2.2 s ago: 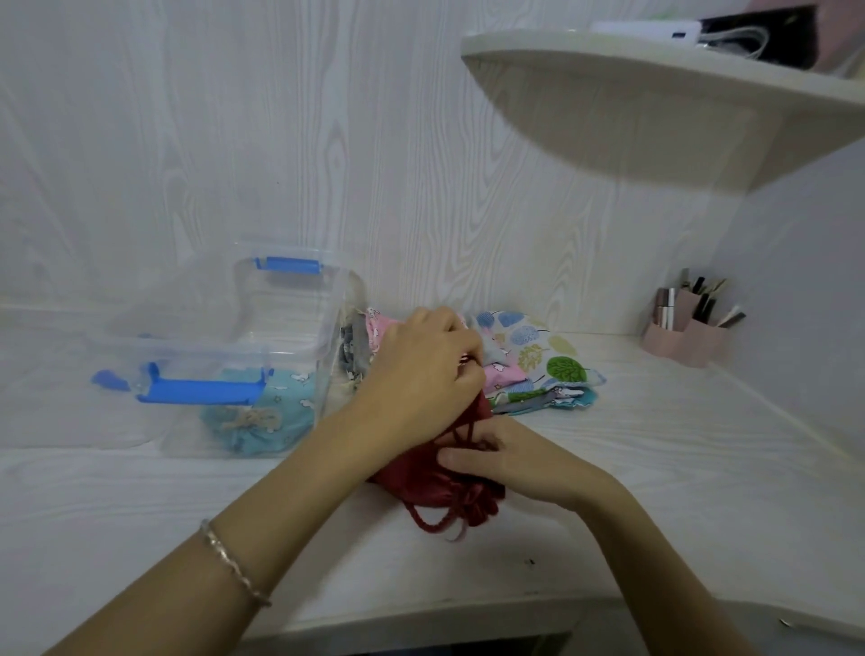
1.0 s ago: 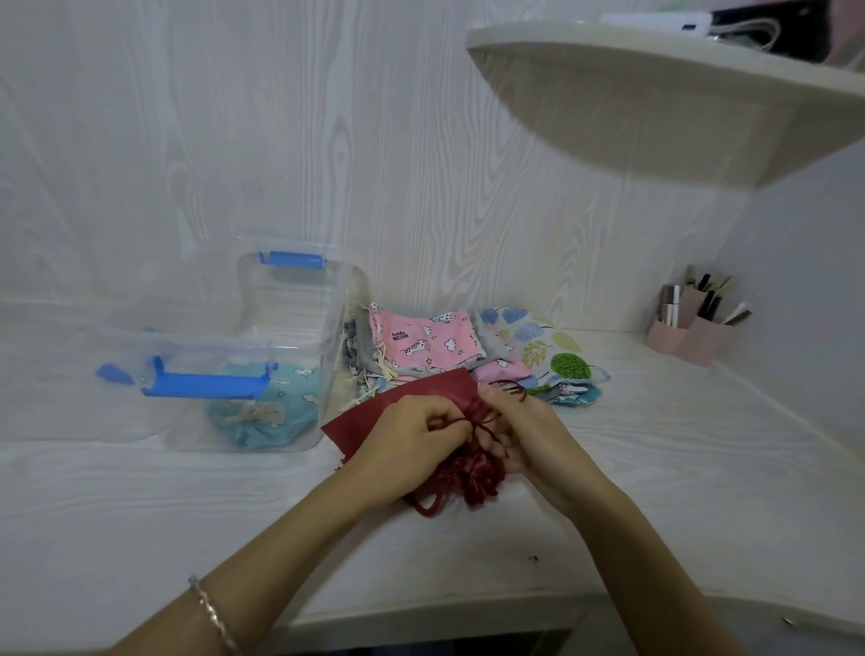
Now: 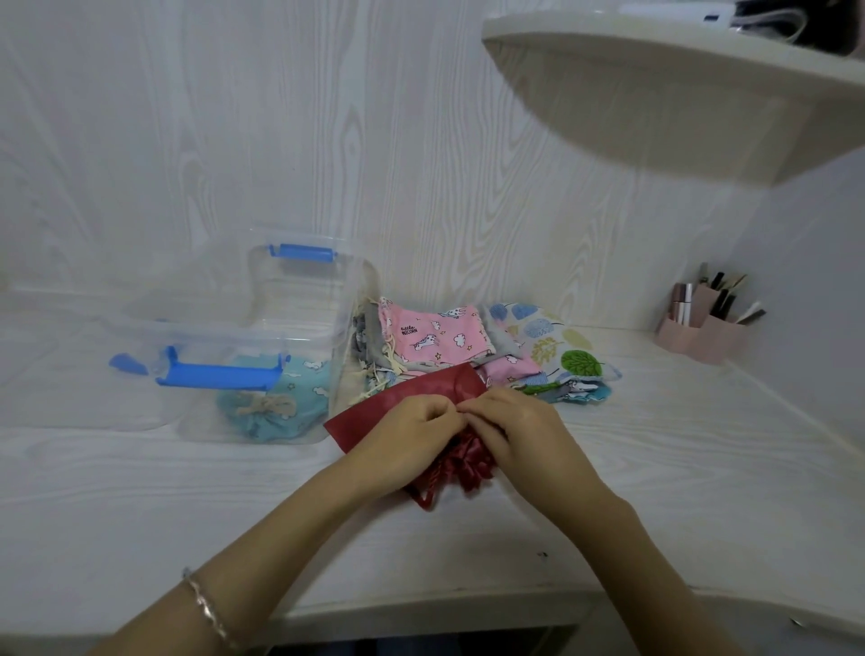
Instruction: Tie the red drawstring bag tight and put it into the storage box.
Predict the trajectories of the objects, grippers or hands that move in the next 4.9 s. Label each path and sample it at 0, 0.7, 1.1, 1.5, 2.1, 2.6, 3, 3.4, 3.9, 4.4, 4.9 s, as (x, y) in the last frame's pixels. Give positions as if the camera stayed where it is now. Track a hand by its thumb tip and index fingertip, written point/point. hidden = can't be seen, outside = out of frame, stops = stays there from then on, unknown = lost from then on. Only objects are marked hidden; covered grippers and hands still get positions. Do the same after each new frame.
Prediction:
red satin drawstring bag: (430, 429) (431, 430) (431, 426) (432, 429) (439, 425) (444, 430) (442, 435) (442, 444) (446, 445) (442, 457) (435, 451)
left hand: (465, 413)/(454, 437) (464, 411)/(464, 426) (468, 407)/(466, 426) (442, 407)/(442, 425) (414, 410)/(404, 431) (426, 404)/(421, 426) (431, 406)/(428, 409) (421, 395)/(410, 401) (438, 400)/(460, 393) (482, 409)/(480, 368) (461, 402)/(454, 441)
right hand: (464, 416)/(452, 412) (472, 420)/(486, 409) (465, 417)/(466, 420) (507, 412)/(506, 425) (537, 430)/(537, 442) (473, 392)/(506, 432) (453, 437)/(494, 442) (465, 408)/(462, 433) (469, 394)/(460, 409) (463, 447)/(454, 438) (463, 422)/(468, 417)

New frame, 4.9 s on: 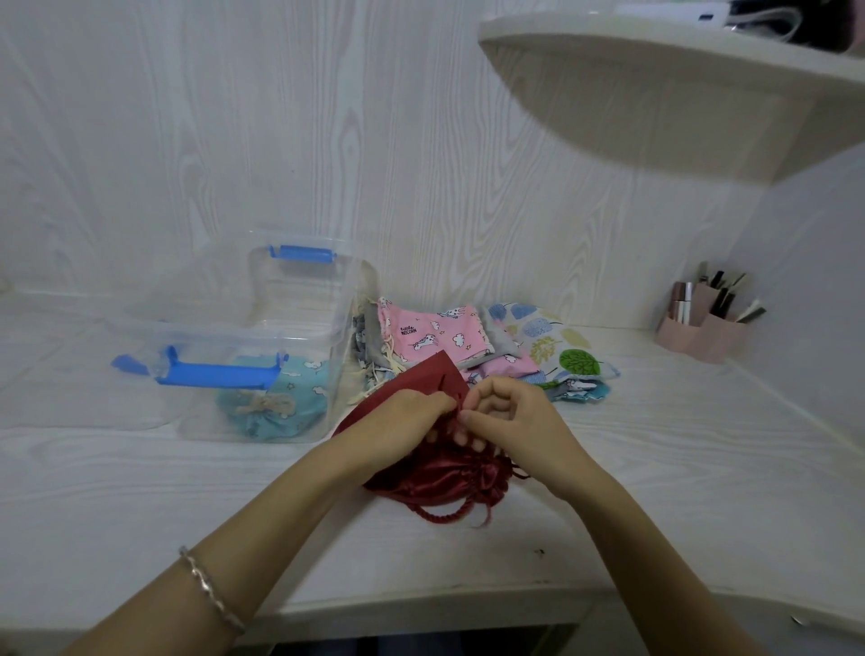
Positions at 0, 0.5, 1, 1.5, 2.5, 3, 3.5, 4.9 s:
red satin drawstring bag: (432, 449) (433, 449) (433, 451) (438, 446) (435, 433) (429, 423) (451, 281) (285, 346)
left hand: (459, 400)/(451, 439) (456, 409)/(443, 440) (464, 422)/(447, 434) (468, 406)/(459, 427) (414, 434)/(399, 447) (429, 445)/(431, 435) (407, 240)/(415, 256) (289, 343)/(281, 351)
right hand: (460, 420)/(466, 416) (472, 423)/(439, 390) (470, 427)/(453, 441) (474, 423)/(476, 415) (527, 453)/(539, 470) (470, 477)/(447, 448) (467, 246)/(469, 257) (287, 328)/(296, 323)

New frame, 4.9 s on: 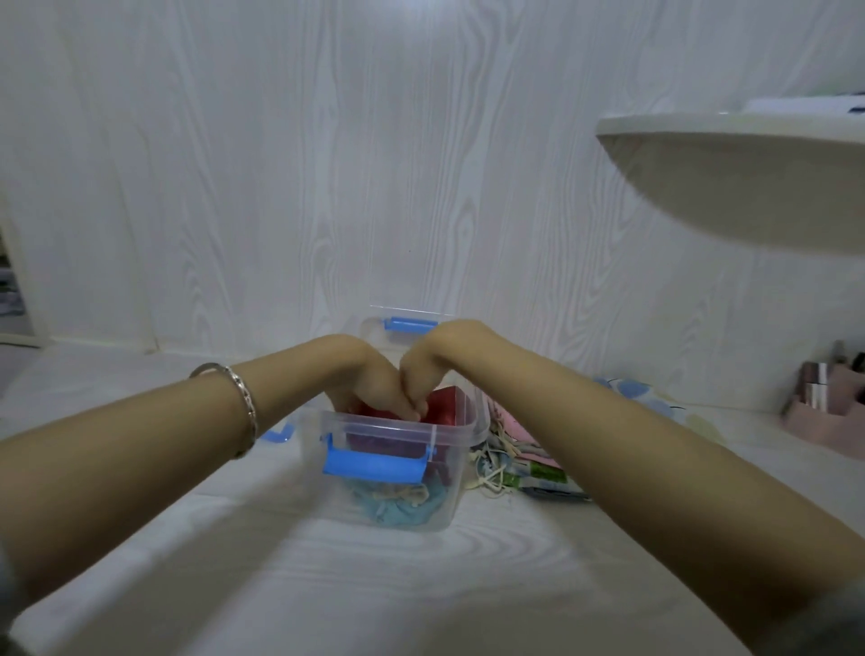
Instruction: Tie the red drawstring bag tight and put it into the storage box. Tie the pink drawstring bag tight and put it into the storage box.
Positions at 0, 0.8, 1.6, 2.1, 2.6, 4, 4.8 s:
pink cartoon-print drawstring bag: (514, 426) (514, 426) (550, 414) (587, 420) (605, 464) (604, 519) (602, 522)
left hand: (418, 424)/(402, 428) (529, 328)/(534, 326) (511, 447)/(521, 436) (590, 400)/(598, 387) (598, 461)/(588, 492) (637, 395)/(652, 421) (627, 471)/(619, 486)
right hand: (413, 407)/(414, 399) (546, 314)/(519, 327) (606, 462)/(574, 457) (584, 418)/(579, 387) (642, 418)/(619, 418) (599, 481)/(589, 477) (605, 446)/(606, 453)

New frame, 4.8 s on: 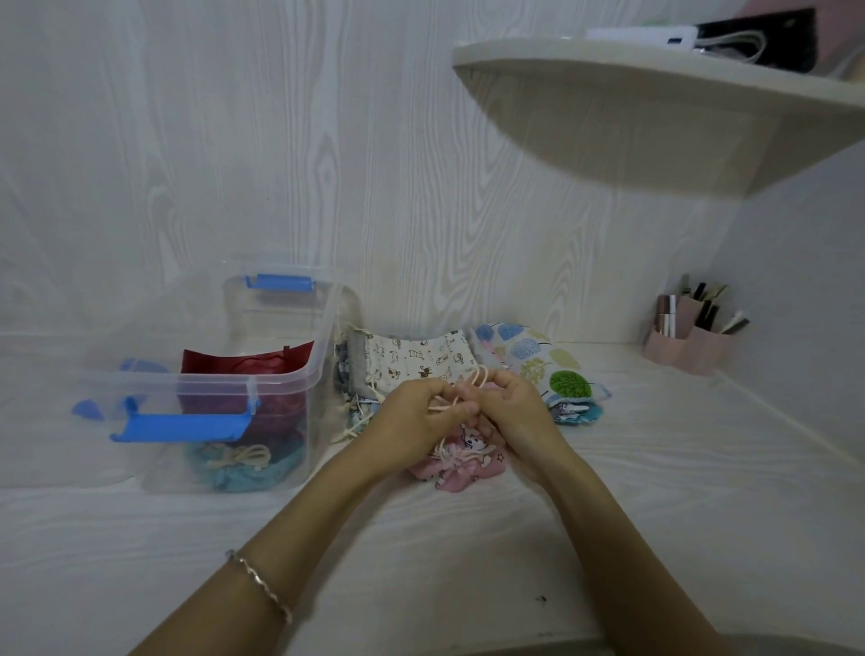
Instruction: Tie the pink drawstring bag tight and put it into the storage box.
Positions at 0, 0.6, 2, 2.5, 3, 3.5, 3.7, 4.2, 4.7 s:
left hand: (476, 403)/(471, 419) (458, 391)/(457, 423) (453, 382)/(471, 368) (457, 425)/(462, 393) (451, 398)/(456, 407) (454, 399)/(452, 412) (455, 402)/(454, 417) (453, 401)/(454, 412) (445, 393)/(448, 410)
right hand: (459, 383)/(462, 390) (456, 421)/(449, 421) (454, 406)/(445, 419) (470, 388)/(451, 406) (462, 397)/(449, 402) (457, 414)/(464, 399) (459, 408)/(452, 394) (459, 407)/(444, 414) (451, 403)/(467, 395)

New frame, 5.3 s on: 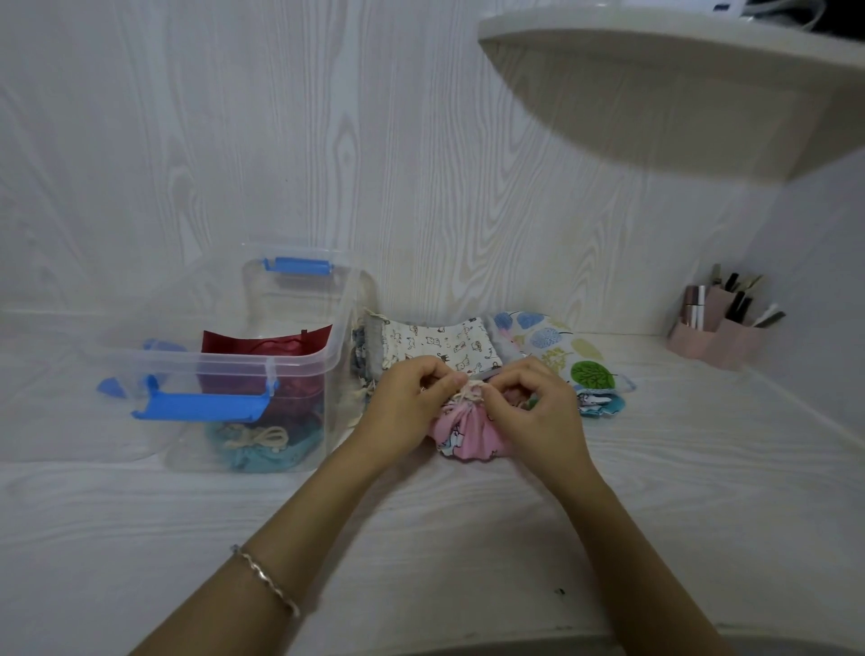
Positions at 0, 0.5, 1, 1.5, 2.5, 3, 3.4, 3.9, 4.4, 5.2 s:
pink cartoon-print drawstring bag: (470, 425) (465, 421) (479, 431) (479, 434) (482, 436) (471, 446) (461, 448) (462, 444) stops
left hand: (464, 374)/(462, 392) (435, 356)/(432, 388) (461, 376)/(458, 400) (464, 377)/(460, 398) (478, 385)/(475, 362) (470, 402)/(456, 389) (457, 410)/(451, 411) (455, 406)/(456, 404) (461, 405)/(467, 400) (460, 401)/(457, 396)
right hand: (480, 391)/(480, 394) (483, 402)/(488, 410) (465, 396)/(458, 414) (463, 397)/(462, 427) (475, 399)/(470, 401) (463, 424)/(462, 415) (457, 422)/(457, 409) (459, 408)/(453, 403) (466, 403)/(465, 414) (455, 398)/(455, 400)

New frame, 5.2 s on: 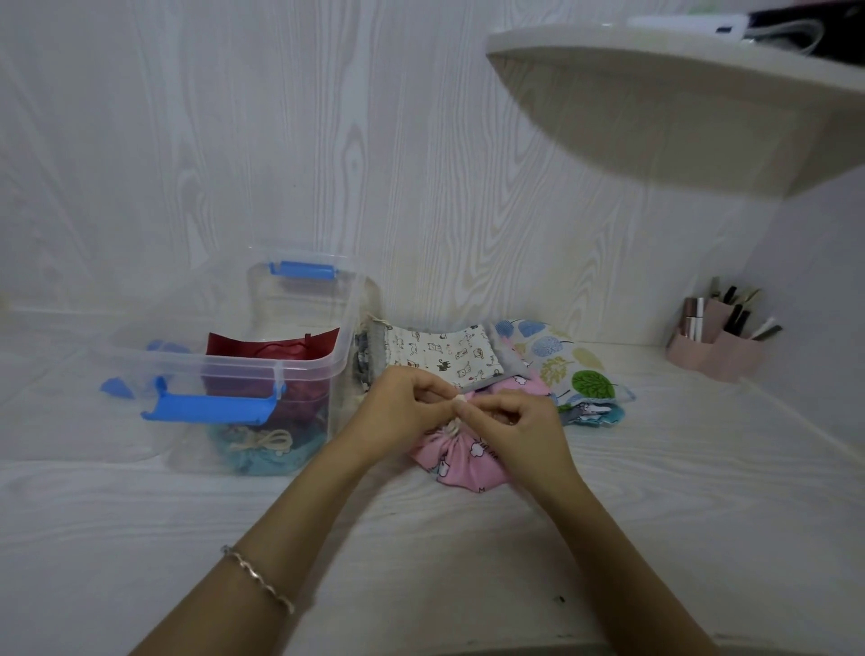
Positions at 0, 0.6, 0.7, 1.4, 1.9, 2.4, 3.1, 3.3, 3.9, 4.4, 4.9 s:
pink cartoon-print drawstring bag: (468, 448) (470, 441) (469, 441) (480, 426) (451, 223) (292, 280) (265, 378) (277, 388) (279, 381) (265, 377) (265, 377)
left hand: (463, 408)/(460, 402) (431, 397)/(449, 398) (431, 396)/(449, 397) (447, 353)/(479, 460) (418, 147)/(508, 227) (286, 248)/(316, 265) (244, 395)/(250, 395) (252, 407)/(251, 402) (245, 403)/(247, 396) (429, 323)/(435, 318) (397, 368)/(408, 367)
right hand: (458, 404)/(458, 406) (474, 421)/(483, 435) (473, 421)/(482, 433) (469, 411)/(472, 380) (450, 235)/(464, 198) (289, 274)/(280, 248) (287, 360)/(281, 356) (290, 398)/(305, 383) (296, 374)/(311, 368) (456, 316)/(442, 327) (475, 385)/(452, 385)

